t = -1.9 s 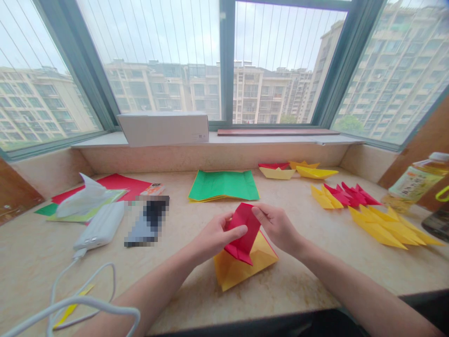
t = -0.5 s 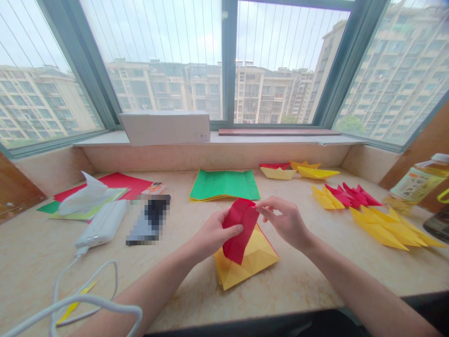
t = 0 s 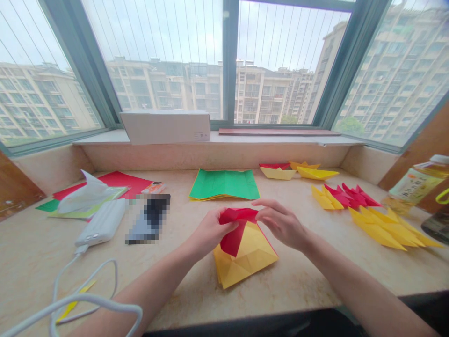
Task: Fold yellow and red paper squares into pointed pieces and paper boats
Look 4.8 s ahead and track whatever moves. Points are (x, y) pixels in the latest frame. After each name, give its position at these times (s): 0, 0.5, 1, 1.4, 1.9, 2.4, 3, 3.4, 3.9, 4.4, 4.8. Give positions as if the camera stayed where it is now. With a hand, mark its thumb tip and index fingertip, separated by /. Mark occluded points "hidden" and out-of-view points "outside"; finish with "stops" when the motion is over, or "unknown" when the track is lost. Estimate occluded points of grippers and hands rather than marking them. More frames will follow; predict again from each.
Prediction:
red folded origami paper: (236, 227) (234, 225) (237, 224) (236, 228) (237, 228) (238, 223) (240, 223) (241, 231) (242, 236) (240, 226) (242, 230)
left hand: (245, 222)/(243, 219) (243, 224)/(245, 222) (239, 225)/(242, 227) (244, 224)/(242, 226) (246, 216)/(245, 226) (245, 219)/(248, 216) (237, 220)/(241, 216) (246, 222)/(247, 229) (251, 227)/(253, 232) (246, 220)/(249, 221) (251, 232)/(252, 229)
right hand: (263, 219)/(256, 222) (256, 221)/(248, 215) (255, 220)/(249, 221) (255, 225)/(242, 222) (258, 224)/(244, 221) (259, 216)/(253, 213) (252, 213)/(254, 203) (251, 218)/(244, 216) (255, 214)/(251, 214) (261, 212)/(249, 203) (250, 217)/(247, 219)

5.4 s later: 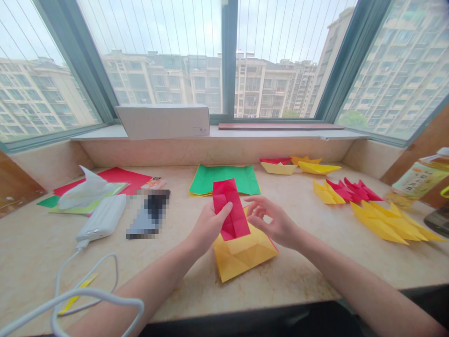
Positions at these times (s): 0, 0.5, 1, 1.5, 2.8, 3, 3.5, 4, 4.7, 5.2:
red folded origami paper: (230, 210) (226, 202) (228, 204) (229, 205) (240, 216) (244, 215) (244, 239) (243, 243) (246, 242) (244, 229)
left hand: (237, 203)/(237, 207) (233, 202)/(231, 201) (232, 202)/(230, 199) (235, 202)/(231, 196) (245, 215)/(248, 214) (238, 215)/(251, 220) (250, 232)/(256, 222) unknown
right hand: (247, 220)/(243, 203) (248, 220)/(243, 219) (248, 222)/(242, 208) (254, 216)/(241, 206) (250, 206)/(250, 206) (252, 205)/(253, 203) (249, 223)/(244, 213) (248, 218)/(244, 212) (248, 225)/(237, 213) (257, 205)/(256, 202)

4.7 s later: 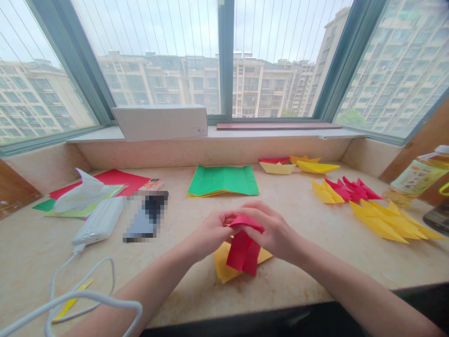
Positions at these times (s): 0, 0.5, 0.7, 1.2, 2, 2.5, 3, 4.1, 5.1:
red folded origami paper: (245, 243) (243, 231) (248, 232) (242, 235) (241, 235) (235, 235) (235, 237) (234, 235) (234, 222)
left hand: (248, 230)/(253, 225) (241, 215)/(242, 206) (238, 215)/(241, 211) (245, 216)/(238, 206) (246, 219)/(250, 221) (246, 226)/(246, 222) (247, 229)/(246, 229) (246, 227)/(248, 221) (239, 210)/(241, 212)
right hand: (247, 226)/(235, 214) (256, 206)/(254, 203) (259, 205)/(255, 201) (260, 213)/(251, 210) (257, 210)/(247, 207) (257, 215)/(242, 210) (252, 218)/(245, 217) (251, 217)/(250, 217) (258, 214)/(252, 219)

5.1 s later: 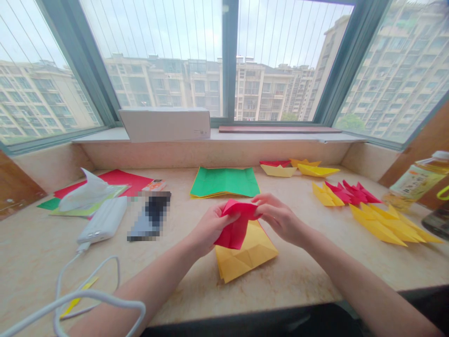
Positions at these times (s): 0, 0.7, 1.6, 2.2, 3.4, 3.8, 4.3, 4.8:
red folded origami paper: (236, 223) (238, 216) (242, 225) (248, 223) (251, 224) (253, 234) (238, 216) (237, 216)
left hand: (242, 211)/(243, 213) (244, 213)/(243, 208) (247, 215)/(247, 213) (243, 212)/(245, 204) (239, 207)/(236, 203) (247, 226)/(243, 234) (235, 207)/(236, 208) (233, 204)/(234, 202)
right hand: (261, 215)/(255, 220) (252, 211)/(255, 199) (248, 211)/(246, 210) (257, 209)/(257, 206) (254, 207)/(253, 200) (249, 215)/(248, 217) (254, 228)/(241, 212) (251, 224)/(238, 205)

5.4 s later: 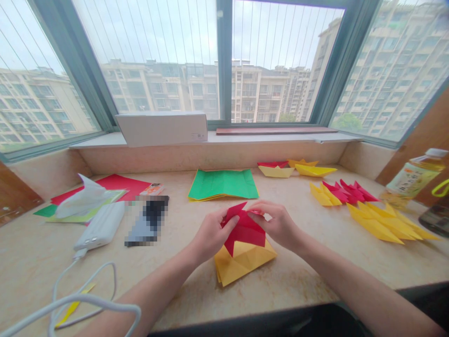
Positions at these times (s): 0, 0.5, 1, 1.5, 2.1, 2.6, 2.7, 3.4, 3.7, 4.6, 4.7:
red folded origami paper: (243, 227) (244, 234) (235, 212) (239, 215) (240, 215) (237, 214) (237, 213) (239, 215) (241, 213) (244, 216) (245, 215)
left hand: (242, 218)/(247, 212) (247, 228)/(245, 234) (236, 208)/(234, 203) (243, 218)/(242, 214) (243, 218)/(243, 219) (241, 210)/(245, 217) (239, 208)/(244, 216) (234, 205)/(236, 204) (232, 204)/(236, 199) (236, 213)/(239, 208) (239, 216)/(239, 206)
right hand: (250, 215)/(244, 217) (247, 215)/(251, 211) (244, 214)/(244, 200) (244, 218)/(244, 200) (245, 215)/(243, 206) (244, 213)/(241, 208) (245, 212)/(243, 207) (245, 214)/(243, 206) (249, 209)/(250, 203) (259, 209)/(256, 212) (259, 208)/(255, 210)

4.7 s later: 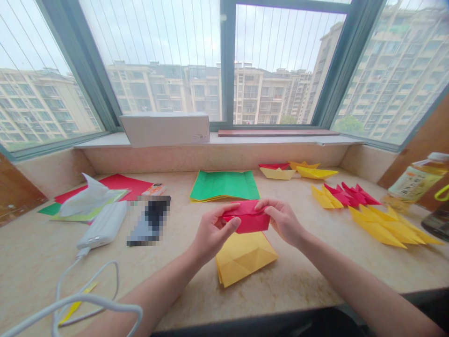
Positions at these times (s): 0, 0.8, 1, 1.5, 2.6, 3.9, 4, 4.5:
red folded origami paper: (247, 216) (243, 213) (244, 211) (244, 227) (242, 224) (247, 223) (246, 221) (247, 225)
left hand: (241, 217)/(241, 207) (235, 210)/(233, 197) (235, 213)/(236, 208) (242, 227)/(246, 213) (249, 234)/(251, 223) (248, 224)/(251, 236) (247, 222)/(248, 236) (250, 228)/(238, 243)
right hand: (261, 210)/(257, 212) (254, 210)/(252, 196) (255, 209)/(252, 204) (251, 220)/(245, 213) (247, 230)/(243, 209) (253, 211)/(251, 225) (253, 212)/(249, 226) (254, 214)/(258, 241)

